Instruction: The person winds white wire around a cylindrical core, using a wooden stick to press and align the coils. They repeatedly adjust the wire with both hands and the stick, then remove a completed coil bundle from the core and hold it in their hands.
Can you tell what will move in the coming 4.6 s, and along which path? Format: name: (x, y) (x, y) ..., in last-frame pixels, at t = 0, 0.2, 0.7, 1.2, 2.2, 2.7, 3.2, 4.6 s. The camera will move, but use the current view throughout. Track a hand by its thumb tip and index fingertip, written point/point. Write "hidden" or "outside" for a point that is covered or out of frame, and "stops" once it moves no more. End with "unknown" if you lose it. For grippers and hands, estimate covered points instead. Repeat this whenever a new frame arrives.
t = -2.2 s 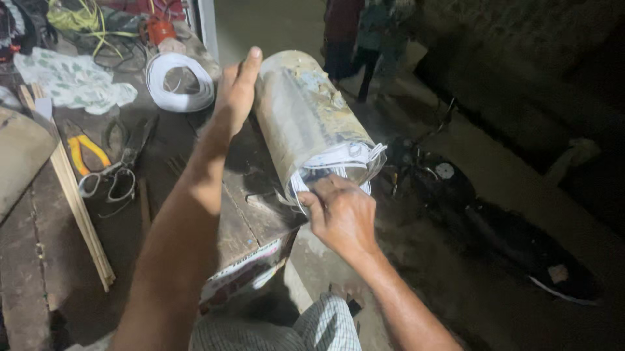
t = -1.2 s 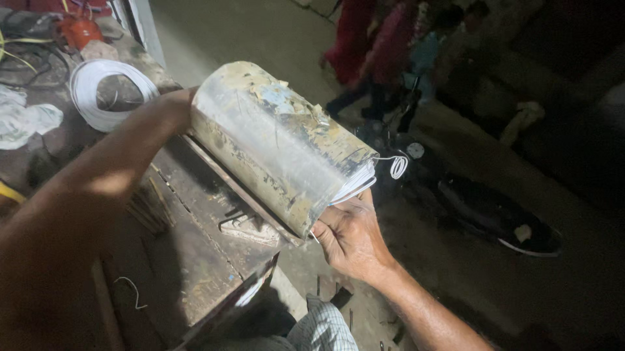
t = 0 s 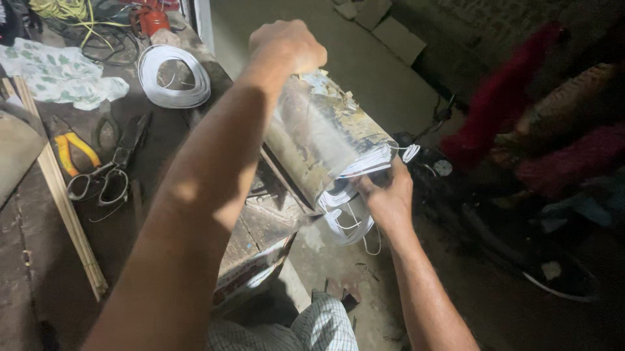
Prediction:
beige cylindrical motor stator with white windings: (327, 137) (323, 137) (314, 125) (313, 126) (318, 142) stops
white wire coil bundle: (349, 219) (349, 219) (349, 219) (349, 219) (349, 219) (353, 209) (376, 186) (391, 338)
left hand: (317, 54)/(298, 45) (318, 48)/(295, 44) (288, 31)/(275, 43) (279, 40)/(273, 47) (317, 263)/(313, 244) (363, 244)/(357, 222) (394, 198)/(400, 201) (370, 300)/(365, 303)
right hand: (352, 177)/(374, 154) (349, 180)/(375, 150) (360, 178)/(376, 119) (360, 181)/(371, 123) (386, 213)/(384, 205) (375, 224)/(364, 206) (419, 239)/(416, 225) (463, 316)/(427, 317)

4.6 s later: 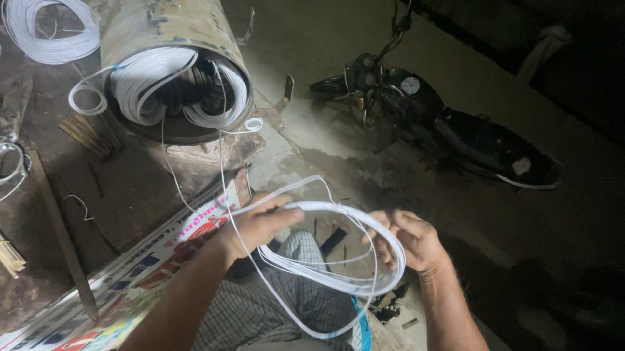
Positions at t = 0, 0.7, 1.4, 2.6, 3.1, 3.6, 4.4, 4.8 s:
white wire coil bundle: (332, 246) (376, 259) (341, 249) (272, 253) (286, 238) (282, 239) (211, 296) (201, 298)
left hand: (301, 215)/(302, 219) (341, 228)/(330, 231) (301, 196)/(306, 224) (220, 219)/(228, 210) (211, 209)/(214, 196) (226, 233)/(220, 230) (198, 270)/(204, 258) (213, 239)/(206, 262)
right hand: (397, 212)/(368, 220) (435, 257)/(417, 258) (422, 254)/(387, 231) (339, 240)/(338, 260) (373, 250)/(362, 274) (368, 221)/(338, 248) (255, 288)/(262, 262) (241, 241)/(243, 235)

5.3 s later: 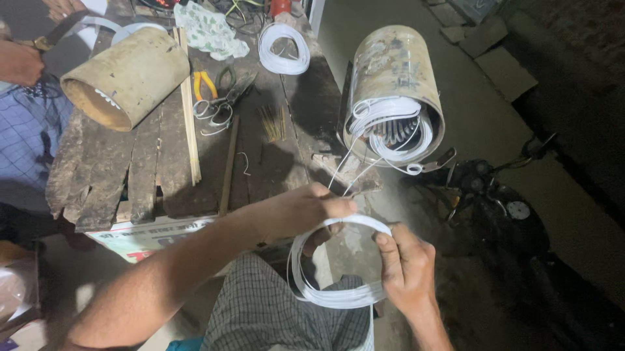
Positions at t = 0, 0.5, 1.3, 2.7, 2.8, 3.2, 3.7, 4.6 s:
white wire coil bundle: (342, 261) (341, 264) (400, 303) (461, 274) (426, 258) (337, 266) (343, 294) (342, 296)
left hand: (353, 206)/(334, 234) (340, 242)/(335, 255) (326, 195)/(345, 188) (320, 304)/(312, 267) (315, 294)/(318, 261) (278, 277)/(295, 282) (333, 254)/(331, 250) (290, 244)/(299, 256)
right hand: (379, 232)/(380, 242) (376, 270)/(377, 275) (482, 321)/(459, 317) (407, 323)/(393, 297) (380, 302)/(364, 266) (409, 252)/(434, 223) (366, 252)/(370, 247) (382, 304)/(390, 284)

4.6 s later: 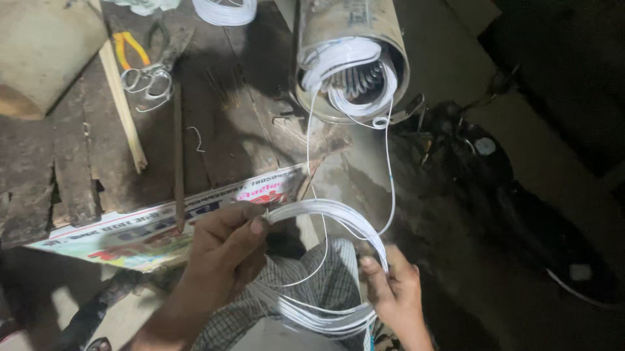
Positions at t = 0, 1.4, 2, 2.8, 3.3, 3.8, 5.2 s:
white wire coil bundle: (320, 265) (355, 317) (357, 327) (355, 336) (331, 302) (337, 304) (314, 295)
left hand: (255, 224)/(267, 234) (303, 274)/(315, 300) (291, 323)/(302, 301) (307, 310)/(314, 307) (259, 257)/(263, 280) (301, 269)/(302, 295) (280, 310)/(315, 246)
right hand: (362, 264)/(369, 243) (367, 247)/(356, 246) (362, 274)/(351, 262) (348, 281)/(341, 281) (382, 307)/(380, 309) (371, 284)/(398, 256) (355, 308)/(374, 270)

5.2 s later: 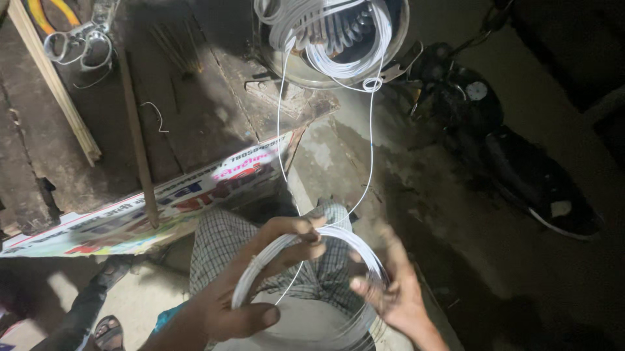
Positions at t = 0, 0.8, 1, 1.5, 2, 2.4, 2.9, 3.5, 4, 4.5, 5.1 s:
white wire coil bundle: (312, 278) (293, 284) (294, 279) (268, 265) (280, 248) (284, 235) (275, 212) (305, 205) (310, 194) (311, 195) (305, 194)
left hand: (278, 317)/(309, 232) (289, 260)/(292, 241) (281, 263)/(281, 245) (238, 252)/(253, 237) (239, 214)/(263, 197) (261, 262)/(259, 217) (241, 199)/(255, 162) (216, 138)/(275, 122) (199, 141)/(280, 128) (196, 140)/(294, 139) (164, 140)/(250, 128)
right hand: (355, 279)/(373, 239) (361, 319)/(359, 295) (364, 313)/(372, 276) (358, 290)/(376, 240) (359, 310)/(411, 208) (358, 252)/(378, 178) (347, 255)/(363, 210) (353, 257)/(376, 212) (334, 252)/(336, 236) (313, 271)/(322, 219) (310, 248)/(315, 227)

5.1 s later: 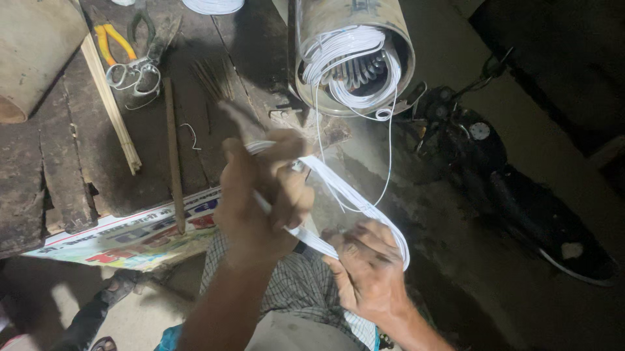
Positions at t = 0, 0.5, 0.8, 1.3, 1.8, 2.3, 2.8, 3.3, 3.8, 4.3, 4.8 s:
white wire coil bundle: (327, 207) (314, 217) (317, 241) (304, 232) (286, 208) (331, 199) (479, 186) (357, 195) (382, 161) (372, 165) (368, 135)
left hand: (218, 153)/(288, 147) (217, 180)/(287, 184) (245, 201)/(308, 208) (251, 225)/(307, 209) (179, 171)/(233, 168) (267, 168)/(280, 153) (391, 219)/(398, 190) (355, 113)/(376, 135) (392, 115)/(387, 115) (396, 109)/(411, 131) (382, 60)/(412, 97)
right hand: (327, 259)/(332, 239) (351, 255)/(379, 230) (363, 241)/(376, 214) (333, 225)/(341, 202) (336, 248)/(371, 187) (348, 239)/(352, 219) (344, 247)/(350, 225) (330, 261)/(335, 236) (395, 190)/(397, 178) (381, 184)/(383, 176) (333, 192)/(337, 178)

